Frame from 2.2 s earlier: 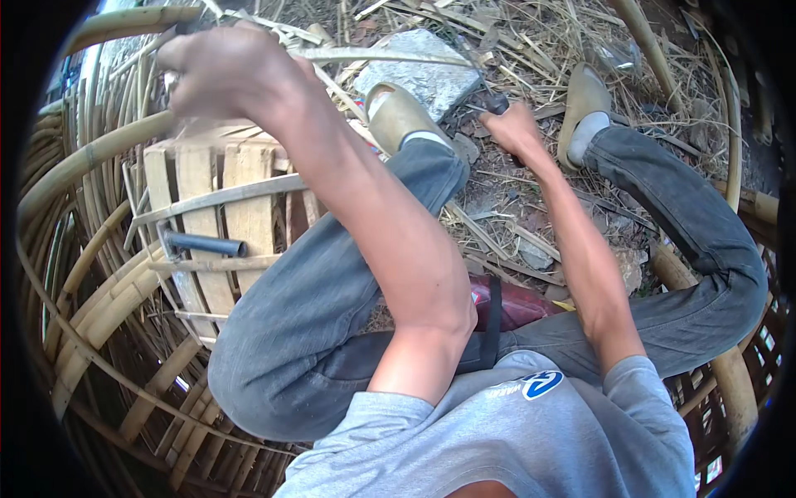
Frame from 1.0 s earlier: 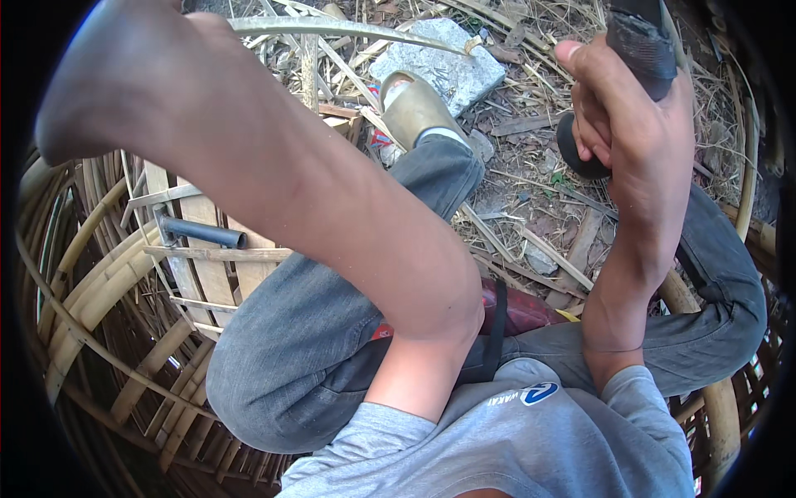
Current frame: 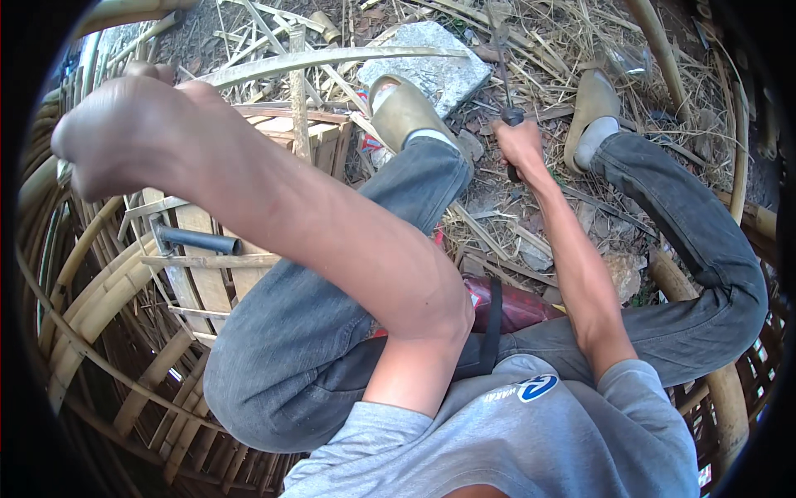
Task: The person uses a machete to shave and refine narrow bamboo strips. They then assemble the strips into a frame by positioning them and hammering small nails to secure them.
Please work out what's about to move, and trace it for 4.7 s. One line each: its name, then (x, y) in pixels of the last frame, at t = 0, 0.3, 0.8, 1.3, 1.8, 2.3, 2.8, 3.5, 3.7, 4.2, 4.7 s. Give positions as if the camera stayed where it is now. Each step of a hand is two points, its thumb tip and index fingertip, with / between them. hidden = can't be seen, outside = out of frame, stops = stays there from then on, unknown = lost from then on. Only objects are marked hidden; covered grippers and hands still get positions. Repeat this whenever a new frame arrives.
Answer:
narrow bamboo strip: (274, 63) (271, 58) (285, 52) (282, 56) (283, 59) (280, 54) (276, 63) (275, 62) (281, 67) (268, 65) (307, 41)
black-handled machete: (507, 90) (474, 76) (430, 87) (422, 109) (423, 109) (401, 86) (405, 84) (389, 96) (447, 79) (424, 80) (480, 79)
left hand: (89, 132)/(98, 120) (81, 125)/(95, 105) (70, 91)/(91, 116) (60, 105)/(87, 138) (63, 104)/(80, 155) unknown
right hand: (494, 129)/(496, 139) (467, 108)/(475, 123) (433, 135)/(450, 145) (421, 137)/(432, 147) (432, 131)/(440, 142) (419, 132)/(428, 141) (420, 127)/(435, 146) (410, 137)/(421, 150) (436, 125)/(442, 138) (437, 130)/(448, 139) (463, 125)/(467, 134)

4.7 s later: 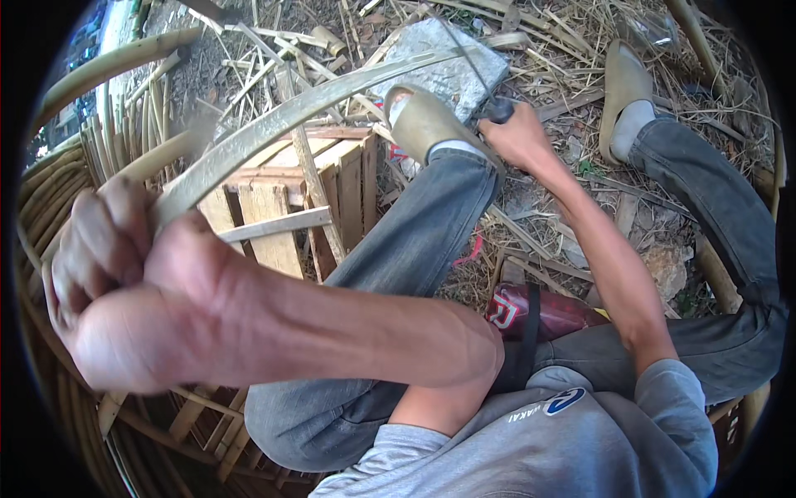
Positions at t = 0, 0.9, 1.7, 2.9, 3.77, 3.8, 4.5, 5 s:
narrow bamboo strip: (255, 133) (260, 158) (258, 176) (258, 141) (259, 163) (258, 160) (265, 156) (250, 164)
black-handled machete: (483, 82) (411, 105) (436, 121) (464, 81) (398, 125) (400, 155) (378, 114) (380, 110)
left hand: (67, 291)/(96, 341) (81, 298)/(107, 335) (97, 286)/(121, 327) (65, 280)/(106, 311) (56, 317)/(116, 361) (55, 314)/(114, 361) (75, 297)/(123, 339) (51, 336)/(99, 378)
right hand: (474, 137)/(481, 144) (439, 146)/(446, 154) (458, 135)/(469, 146) (454, 146)/(460, 155) (423, 166)/(439, 177) (408, 182)/(427, 192) (413, 180)/(429, 191) (433, 158)/(443, 169)

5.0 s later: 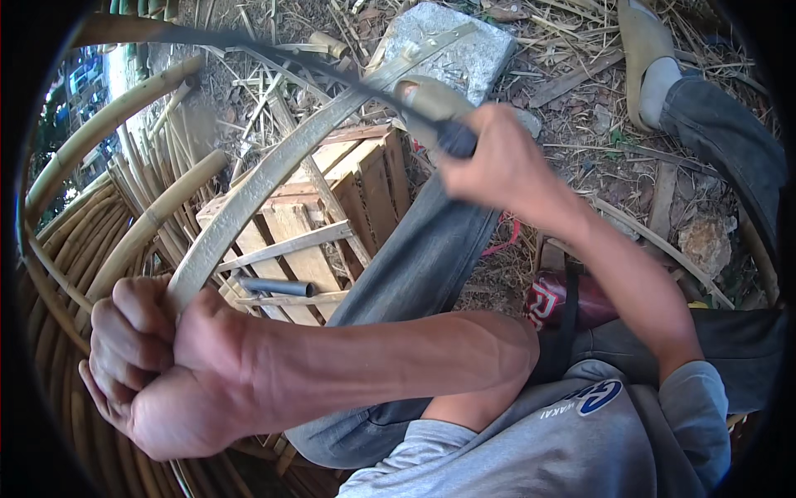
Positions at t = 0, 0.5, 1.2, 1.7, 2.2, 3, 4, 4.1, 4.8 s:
narrow bamboo strip: (255, 187) (273, 171) (247, 179) (251, 221) (272, 202) (304, 211) (298, 201) (306, 176) (292, 191)
black-handled machete: (392, 102) (501, 63) (303, 184) (331, 163) (369, 153) (437, 124) (451, 85) (454, 82) (376, 120)
left hand: (94, 366)/(139, 394) (88, 366)/(130, 400) (103, 318)/(137, 337) (136, 324)/(181, 339) (93, 383)/(165, 410) (116, 423)/(216, 452) (132, 390)/(193, 415) (134, 359)/(189, 384) (137, 369)/(190, 368)
right hand: (454, 145)/(467, 156) (496, 106)/(505, 117) (395, 238)/(428, 243) (422, 220)/(440, 220) (438, 236)/(454, 241) (458, 173)/(469, 176) (472, 132)/(489, 142) (474, 136)/(495, 140) (442, 171)/(455, 174)

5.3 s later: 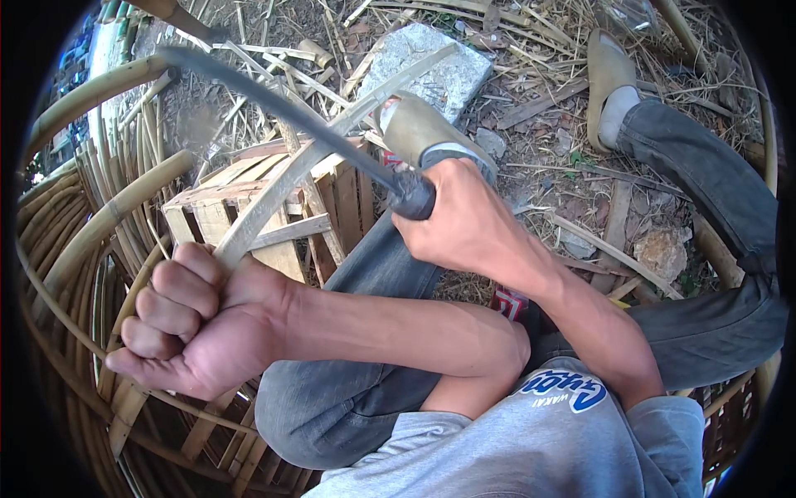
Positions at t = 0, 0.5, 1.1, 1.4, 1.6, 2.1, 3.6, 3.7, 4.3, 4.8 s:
narrow bamboo strip: (286, 177) (302, 131) (278, 95) (261, 105) (273, 128) (265, 162) (283, 150) (286, 152) (279, 131) (275, 145)
black-handled machete: (348, 151) (416, 118) (483, 97) (397, 95) (448, 82) (434, 89) (478, 82) (475, 77) (421, 107) (378, 103)
left hand: (114, 353)/(182, 351) (68, 311)/(129, 359) (54, 281)/(84, 301) unknown
right hand: (416, 205)/(432, 207) (440, 178)/(457, 184) (478, 140)/(486, 148) (426, 151)/(443, 163) (446, 130)/(457, 140) (445, 135)/(453, 142) (473, 111)/(484, 124) (471, 109)/(481, 122) (442, 137)/(448, 148) (445, 143)/(455, 151)

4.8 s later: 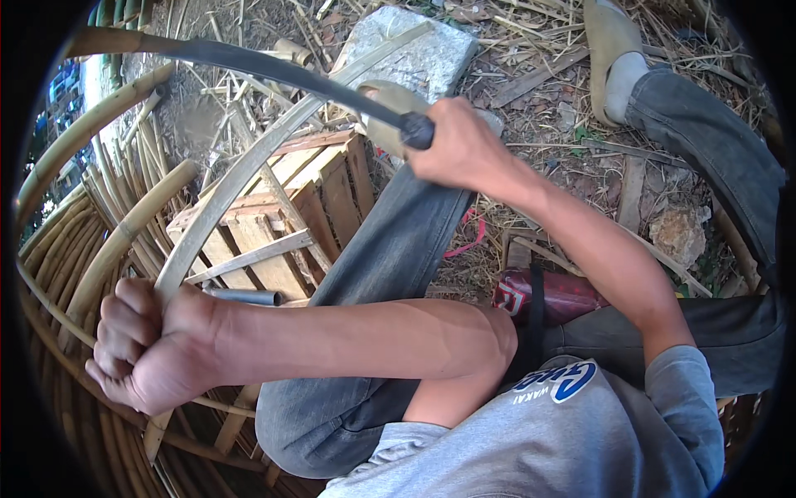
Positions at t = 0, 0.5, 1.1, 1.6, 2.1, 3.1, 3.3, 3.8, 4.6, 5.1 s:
narrow bamboo strip: (239, 174) (236, 164) (224, 145) (237, 158) (252, 173) (224, 138) (220, 146) (240, 170) (240, 170) (212, 153)
black-handled machete: (354, 100) (418, 84) (471, 56) (407, 80) (396, 47) (463, 59) (442, 90) (411, 117) (398, 89) (474, 57)
left hand: (88, 352)/(137, 362) (85, 321)/(105, 344) (82, 295)/(91, 319) (106, 296)/(121, 316) (123, 321)/(151, 334) (67, 325)/(77, 316) (68, 332)/(93, 330) (112, 308)/(139, 329) (109, 313)/(137, 340) (61, 322)/(110, 334)
right hand: (429, 134)/(443, 140) (441, 129)/(453, 134) (471, 103)/(479, 115) (429, 122)/(446, 123) (411, 90)/(431, 88) (472, 103)/(483, 120) (442, 147)/(455, 163) (438, 170)/(449, 168) (441, 136)/(456, 141) (475, 111)/(486, 129)

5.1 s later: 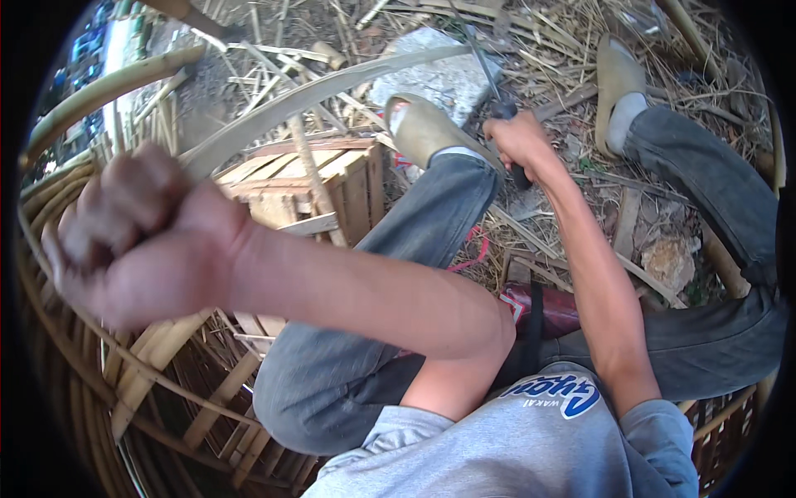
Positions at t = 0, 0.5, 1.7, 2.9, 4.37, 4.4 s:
narrow bamboo strip: (280, 108) (269, 151) (266, 147) (306, 144) (315, 173) (322, 167)
black-handled machete: (491, 82) (457, 128) (450, 71) (445, 98) (440, 106) (449, 105)
left hand: (64, 236)/(118, 265) (81, 223)/(140, 246) (68, 301)/(133, 323) (111, 269)/(151, 291) (147, 307)/(177, 335) (150, 300)/(179, 329)
right hand: (487, 131)/(496, 148) (449, 154)/(457, 168) (465, 121)/(475, 126) (460, 140)/(466, 146) stops

